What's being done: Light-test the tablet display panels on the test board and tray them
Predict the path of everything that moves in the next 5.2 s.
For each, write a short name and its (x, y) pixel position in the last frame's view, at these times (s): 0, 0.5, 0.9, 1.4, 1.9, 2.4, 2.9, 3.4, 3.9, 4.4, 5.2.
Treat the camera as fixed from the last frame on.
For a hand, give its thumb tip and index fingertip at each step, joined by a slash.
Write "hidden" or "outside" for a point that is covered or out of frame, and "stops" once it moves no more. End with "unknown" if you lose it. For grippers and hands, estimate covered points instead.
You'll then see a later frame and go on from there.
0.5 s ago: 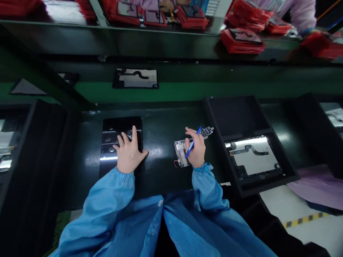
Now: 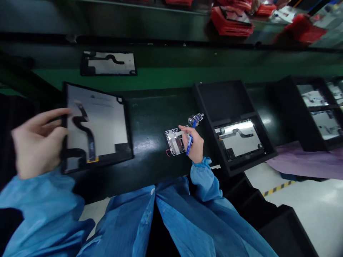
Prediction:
tablet display panel: (98, 128) (144, 135) (144, 135) (142, 132) (136, 130) (135, 129) (138, 125) (144, 132) stops
blue pen: (191, 138) (167, 130) (147, 121) (150, 124) (160, 157) (159, 161) (186, 144) stops
left hand: (71, 132)/(69, 107) (134, 140)/(133, 133) (139, 143)/(132, 135) (143, 143)/(137, 136) (121, 136)/(129, 131) (123, 134)/(124, 133) (151, 139)/(150, 131) (163, 143)/(163, 142) stops
right hand: (183, 134)/(180, 130) (160, 134)/(158, 126) (142, 130)/(140, 123) (144, 129)/(142, 132) (144, 148)/(148, 151) (143, 152)/(150, 159) (174, 135)/(177, 135) (177, 136)/(173, 136) stops

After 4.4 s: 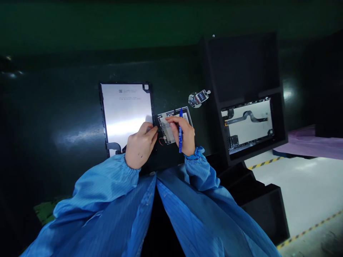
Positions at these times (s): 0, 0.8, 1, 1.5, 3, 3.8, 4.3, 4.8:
tablet display panel: (126, 118) (126, 118) (126, 118) (127, 118) (133, 118) (141, 95) (116, 134) (100, 126)
blue pen: (180, 131) (180, 131) (180, 131) (180, 131) (168, 113) (173, 125) (178, 137) (190, 124)
left hand: (156, 131)/(158, 128) (156, 131)/(158, 129) (156, 131)/(158, 129) (156, 131)/(157, 129) (88, 135)/(98, 120) (125, 116)/(132, 112) (72, 121)/(107, 122) (60, 127)/(62, 118)
right hand: (172, 123)/(167, 122) (171, 123)/(166, 122) (172, 123)/(166, 122) (172, 124)/(167, 123) (162, 133)/(158, 107) unknown

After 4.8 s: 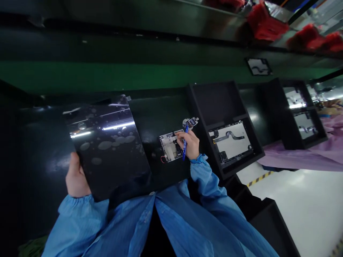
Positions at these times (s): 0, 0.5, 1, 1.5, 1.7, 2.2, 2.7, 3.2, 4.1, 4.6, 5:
tablet display panel: (109, 148) (114, 150) (115, 151) (121, 150) (126, 147) (125, 147) (138, 152) (135, 152) (140, 156) (138, 154) (142, 151)
blue pen: (185, 143) (182, 143) (180, 145) (187, 147) (165, 156) (161, 157) (179, 122) (182, 160) (167, 109) (165, 110) (161, 110)
clear protective film: hidden hidden hidden hidden hidden hidden (136, 153) (126, 146) (102, 173) (101, 130) (101, 111)
left hand: (78, 150)/(76, 142) (81, 151)/(93, 143) (82, 150)/(95, 144) (88, 149)/(102, 140) (94, 148)/(108, 140) (91, 149)/(106, 141) (104, 152)/(121, 149) (99, 151)/(130, 147) (113, 151)/(127, 153) (110, 148)/(127, 143) (113, 143)/(129, 137)
right hand: (179, 137)/(176, 140) (178, 138)/(175, 141) (175, 139)/(173, 142) (179, 136)/(175, 129) (150, 160)/(165, 123) (144, 156)/(161, 125) (165, 112)/(168, 115) (159, 159)/(161, 163) (138, 117)/(147, 99) (154, 101)/(150, 93) (152, 103)/(149, 102)

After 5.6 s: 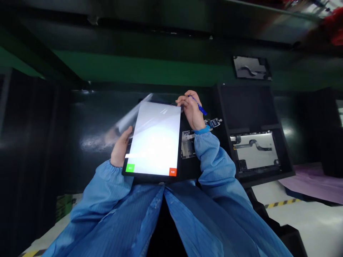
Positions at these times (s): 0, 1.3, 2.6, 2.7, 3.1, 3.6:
tablet display panel: (154, 140) (137, 138) (137, 138) (138, 138) (134, 138) outside
blue pen: (198, 106) (206, 144) (185, 146) (182, 144) (208, 139) (217, 135)
left hand: (133, 128)/(144, 128) (113, 137)/(123, 135) (115, 134)/(123, 132) (115, 135)/(121, 132) (112, 128)/(119, 129) (100, 31)/(97, 14)
right hand: (188, 95)/(185, 96) (198, 137)/(194, 136) (180, 147)/(181, 144) (179, 146)/(180, 143) (199, 134)/(199, 131) (214, 128)/(217, 117)

